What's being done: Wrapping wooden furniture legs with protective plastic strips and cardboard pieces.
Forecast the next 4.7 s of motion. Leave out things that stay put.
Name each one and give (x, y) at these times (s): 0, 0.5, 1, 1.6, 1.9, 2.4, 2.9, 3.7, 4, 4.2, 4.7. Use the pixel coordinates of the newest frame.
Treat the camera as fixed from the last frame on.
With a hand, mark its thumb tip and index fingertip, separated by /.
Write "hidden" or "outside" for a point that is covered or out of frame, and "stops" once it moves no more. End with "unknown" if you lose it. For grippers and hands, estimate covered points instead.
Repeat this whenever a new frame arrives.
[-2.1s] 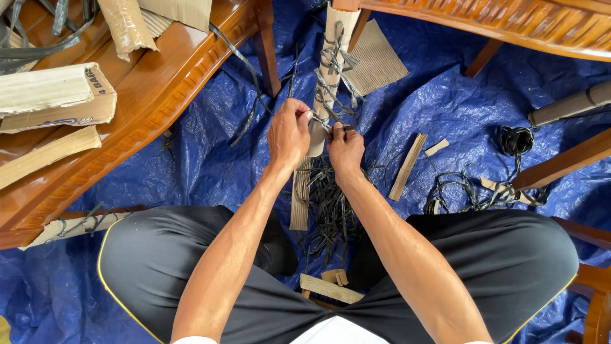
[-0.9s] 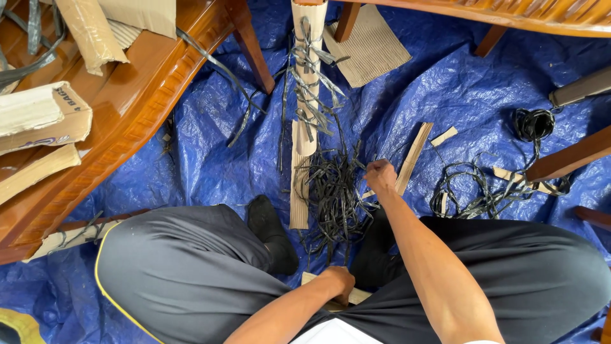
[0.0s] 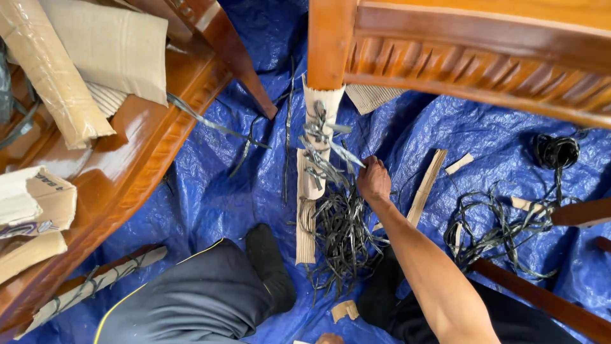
black plastic strip: hidden hidden hidden (340, 291) (310, 301) (319, 233) (321, 188) (287, 168) (283, 187) (283, 196) (291, 196)
right hand: (363, 167)/(365, 165) (340, 216)/(359, 210) (366, 226)/(364, 221) (357, 333)/(373, 327) (344, 317)/(353, 312) (319, 252)/(314, 237) (345, 181)/(341, 183) (328, 185)/(324, 191) (319, 204)/(323, 199) (317, 211)/(320, 206) (309, 220)/(309, 214)

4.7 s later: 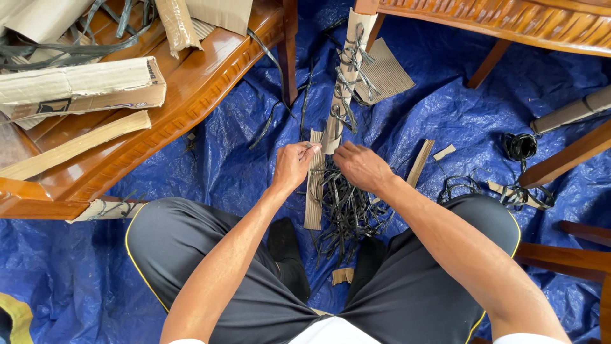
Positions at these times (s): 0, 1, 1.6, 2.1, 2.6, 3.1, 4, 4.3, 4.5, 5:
black plastic strip: (328, 145) (326, 150) (333, 144) (331, 146) (332, 147) (332, 139) (344, 136) (344, 135) (338, 133) (334, 137)
left hand: (318, 147)/(315, 151) (313, 158)/(314, 156) (338, 161)/(336, 156) (332, 140)/(332, 141) (327, 140)/(325, 145) (322, 134)/(325, 139) (315, 120)/(318, 123) (315, 120)/(318, 123) (315, 121)/(319, 125) (333, 130)/(331, 132)
right hand: (342, 165)/(342, 160) (348, 157)/(348, 152) (339, 144)/(337, 140) (340, 156)/(331, 150) (338, 150)/(336, 145) (342, 145)/(344, 145) (346, 139)/(346, 135) (347, 136)/(344, 135) (342, 132)/(340, 132) (335, 138)/(334, 133)

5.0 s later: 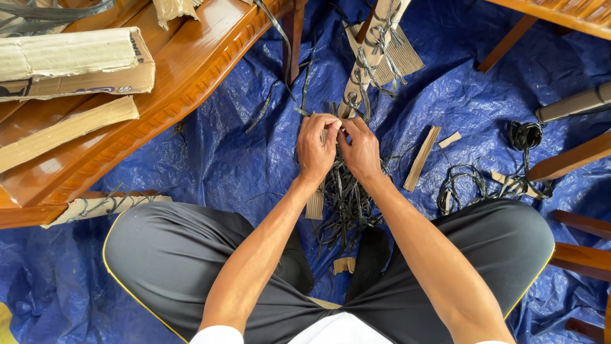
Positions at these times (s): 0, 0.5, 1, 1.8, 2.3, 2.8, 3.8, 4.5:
left hand: (340, 121)/(336, 123) (335, 126)/(332, 120) (338, 127)/(337, 121) (325, 114)/(325, 119) (321, 136)/(323, 141) (261, 216)/(261, 203) (159, 310)/(148, 311) (192, 202)/(197, 183)
right hand: (340, 128)/(338, 122) (341, 123)/(340, 121) (344, 127)/(345, 120) (357, 129)/(360, 126) (395, 153)/(400, 147) (528, 221)/(532, 201) (415, 207)/(416, 194) (391, 166)/(395, 160)

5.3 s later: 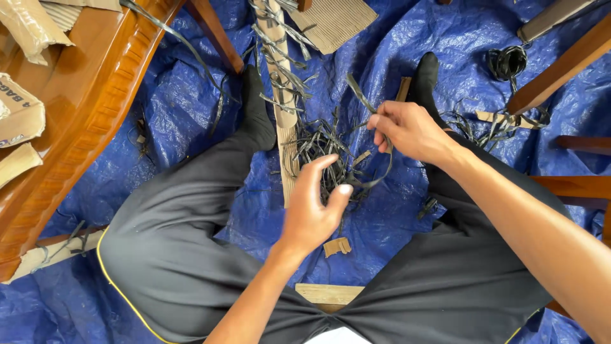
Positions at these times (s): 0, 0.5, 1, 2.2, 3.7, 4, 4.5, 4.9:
black plastic strip: (380, 122) (411, 107) (393, 119) (364, 123) (367, 122) (367, 122) (364, 125) (366, 119)
black plastic strip: hidden hidden hidden (331, 155) (331, 155) (330, 153) (350, 146) (338, 141)
left hand: (346, 188)/(332, 158) (344, 175)/(342, 168) (330, 168)/(324, 157) (332, 163)/(333, 162) (331, 164)/(330, 164) (331, 165)/(330, 165) (351, 167)/(351, 167) (344, 161)/(345, 164)
right hand: (374, 121)/(374, 131) (415, 115)/(418, 117) (401, 127)/(408, 125) (375, 133)/(387, 134) (373, 133)/(389, 140) (373, 135)/(388, 140) (369, 136)/(380, 136) (374, 126)/(382, 129)

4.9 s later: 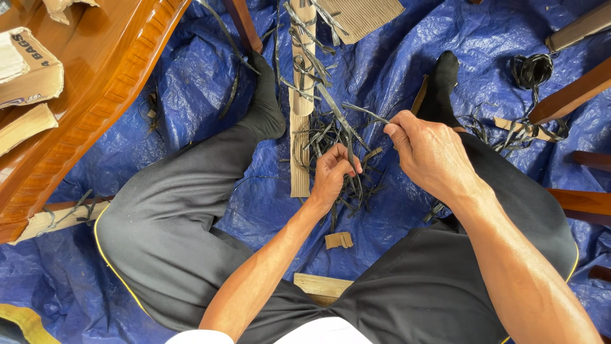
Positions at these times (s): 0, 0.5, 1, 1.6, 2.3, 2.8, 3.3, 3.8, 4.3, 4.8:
tangled pile of black plastic strips: (336, 153) (336, 153) (336, 153) (336, 153) (336, 153) (336, 153) (336, 153) (336, 153) (348, 157) (358, 151)
black plastic strip: (380, 118) (361, 136) (362, 130) (362, 130) (383, 119) (431, 105) (422, 112) (423, 114) (439, 120) (431, 118)
black plastic strip: (347, 139) (364, 145) (374, 144) (374, 145) (393, 139) (450, 115) (444, 116) (444, 117) (463, 123) (454, 118)
left hand: (351, 160)/(352, 163) (361, 163)/(364, 167) (363, 167)/(369, 168) (364, 167)/(368, 169) (303, 165)/(297, 151) (300, 176)/(301, 156) (286, 179)/(284, 156) (315, 157)/(302, 134) (347, 130)/(311, 112) (360, 168)/(326, 136)
right hand: (388, 127)/(395, 131) (366, 149)/(374, 139) (373, 140)/(380, 141) (372, 139)/(382, 142) (388, 131)/(405, 142) (437, 119)/(454, 134) (433, 123)/(448, 136) (433, 126)/(449, 139) (451, 130)/(459, 137) (441, 127)/(459, 139)

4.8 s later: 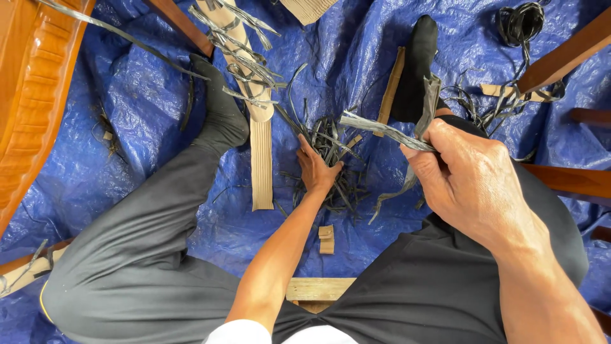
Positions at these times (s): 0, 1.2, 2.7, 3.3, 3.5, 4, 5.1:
long corrugated cardboard strip: (261, 157) (261, 157) (261, 157) (261, 157) (264, 158) (307, 171) (487, 154)
tangled pile of black plastic strips: (329, 156) (330, 166) (357, 177) (367, 190) stops
black plastic strip: (393, 134) (391, 129) (386, 128) (367, 134) (348, 146) (346, 157) hidden
black plastic strip: (422, 132) (417, 129) (409, 129) (382, 132) (363, 148) (355, 158) hidden
left hand: (341, 164)/(298, 135) (342, 172)/(314, 167) (364, 170)/(359, 168) (268, 183)/(262, 176) (263, 188)/(262, 179) (307, 211)/(309, 205) outside
right hand: (407, 146)/(431, 158) (403, 145)/(424, 156) (401, 144)/(419, 154) (381, 145)/(398, 152) (363, 158)/(378, 151) (347, 168)/(356, 170) (486, 163)/(469, 160)

